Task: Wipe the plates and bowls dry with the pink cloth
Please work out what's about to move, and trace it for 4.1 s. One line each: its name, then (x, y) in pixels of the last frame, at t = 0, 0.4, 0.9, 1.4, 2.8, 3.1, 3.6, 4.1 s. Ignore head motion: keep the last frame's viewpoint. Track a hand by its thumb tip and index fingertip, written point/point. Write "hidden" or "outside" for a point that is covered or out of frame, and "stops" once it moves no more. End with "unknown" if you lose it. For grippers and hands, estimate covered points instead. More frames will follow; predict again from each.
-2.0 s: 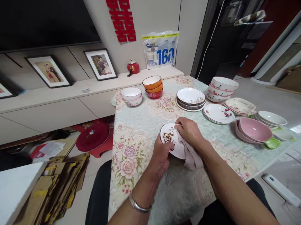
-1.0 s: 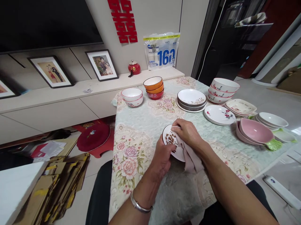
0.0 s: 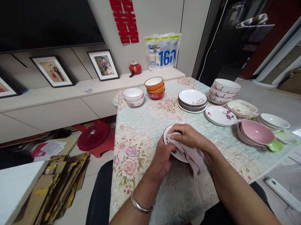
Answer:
white plate with brown floral pattern: (177, 145) (177, 145) (178, 144) (179, 145) (162, 131) (165, 133) (163, 131) (167, 132)
left hand: (178, 150)/(177, 135) (178, 135)/(177, 132) (180, 143)/(177, 133) (181, 145)/(177, 133) (158, 133)/(153, 125) (162, 133)/(157, 125) (159, 133)/(154, 124) (162, 133)/(158, 124)
right hand: (172, 136)/(168, 136) (171, 134)/(168, 135) (180, 129)/(178, 130) (182, 122)/(180, 124) (180, 121)/(178, 124) (177, 124)/(176, 125) (177, 124)/(181, 133) (175, 126)/(174, 124)

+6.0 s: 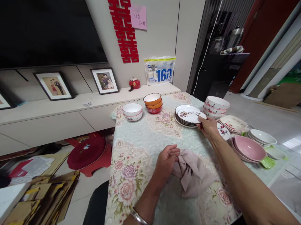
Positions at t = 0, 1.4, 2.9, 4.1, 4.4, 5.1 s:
white bowl with red rim: (132, 110) (132, 110) hidden (163, 128) (164, 129) (166, 130)
white bowl with red rim: (134, 117) (134, 117) hidden (164, 140) (165, 140) (165, 142)
left hand: (177, 154)/(178, 147) (166, 148)/(165, 143) unknown

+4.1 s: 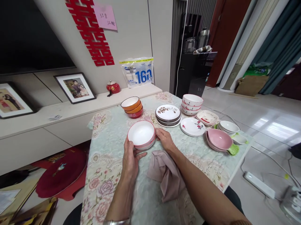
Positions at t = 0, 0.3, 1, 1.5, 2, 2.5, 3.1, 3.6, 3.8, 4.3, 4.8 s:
pink cloth: (166, 174) (166, 174) (166, 174) (166, 174) (166, 174) (166, 174) (166, 174) (172, 180) (170, 174) (156, 204) (149, 203)
white bowl with red rim: (142, 134) (140, 134) (142, 136) (142, 136) (143, 134) (144, 134) (135, 182) (131, 193) (135, 191) (140, 186) (136, 185)
white bowl with red rim: (143, 146) (144, 146) (145, 148) (139, 148) (134, 142) (142, 138) stops
left hand: (134, 140)/(132, 135) (133, 142)/(129, 137) (135, 144)/(130, 138) (145, 150)/(131, 138) (143, 148)/(130, 137) (139, 144)/(126, 140) (114, 180)/(130, 166) (123, 183)/(126, 167) unknown
right hand: (156, 130)/(152, 131) (156, 128)/(154, 133) (156, 135)/(153, 132) (156, 136)/(154, 129) (156, 134)/(156, 126) (155, 134)/(154, 126) (155, 165)/(148, 157) (165, 170)/(159, 160) (166, 162)/(162, 160) (147, 184)/(141, 184) (146, 194)/(144, 196)

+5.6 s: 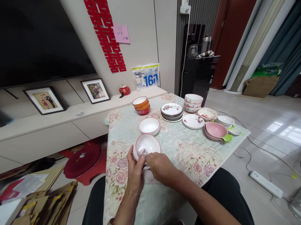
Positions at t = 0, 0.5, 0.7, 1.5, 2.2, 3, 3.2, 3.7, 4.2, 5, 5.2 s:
pink cloth: (149, 172) (148, 155) (146, 168) (147, 157) (147, 163) (148, 158) (149, 169) (149, 160) (149, 160) (153, 171) (152, 165)
left hand: (142, 153)/(134, 146) (141, 153)/(135, 146) (138, 152)/(136, 146) (139, 153)/(136, 147) (141, 154)/(137, 147) (139, 154)/(137, 146) (140, 154)/(137, 146) (139, 155)/(137, 146) (139, 155)/(137, 146) (143, 157)/(140, 144) (144, 158)/(142, 144)
right hand: (149, 165)/(146, 165) (150, 163)/(148, 165) (147, 169)/(141, 165) (151, 163)/(148, 166) (147, 166)/(144, 165) (151, 163)/(146, 166) (149, 165)/(145, 167) (153, 163)/(149, 166) (153, 163)/(150, 166) (150, 167)/(145, 174) (149, 160)/(143, 159)

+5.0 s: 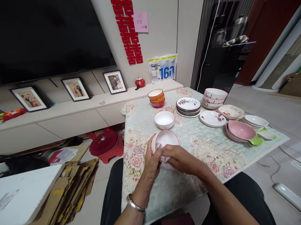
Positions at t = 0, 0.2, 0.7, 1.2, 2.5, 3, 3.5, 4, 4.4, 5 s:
pink cloth: (165, 161) (164, 156) (171, 169) (176, 153) (168, 141) (174, 155) (169, 140) (176, 152) (171, 139) (172, 138)
white bowl with red rim: (166, 144) (166, 144) (167, 144) hidden (166, 153) (161, 148) (164, 152) (163, 147) (164, 150) (165, 149)
right hand: (165, 157)/(160, 162) (164, 151)/(158, 148) (165, 154)/(160, 156) (176, 142)/(172, 139) (177, 142)/(166, 135) (169, 142)/(167, 139) (176, 145)/(166, 134) (173, 141)/(168, 135) (174, 143)/(166, 134) (176, 142)/(168, 133)

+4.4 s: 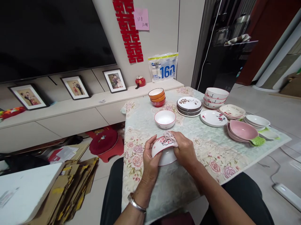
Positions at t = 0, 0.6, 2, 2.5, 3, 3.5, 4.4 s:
pink cloth: (172, 139) (172, 138) (174, 152) (174, 145) (172, 137) (173, 152) (170, 136)
left hand: (163, 149)/(156, 136) (165, 149)/(159, 136) (158, 144)/(154, 137) (158, 145)/(154, 137) (164, 148)/(160, 137) (156, 143)/(154, 136) (155, 140)/(158, 132)
right hand: (175, 142)/(167, 134) (177, 142)/(169, 132) (171, 142)/(168, 138) (172, 142)/(167, 136) (178, 143)/(169, 133) (169, 144)/(167, 141) (176, 140)/(168, 133)

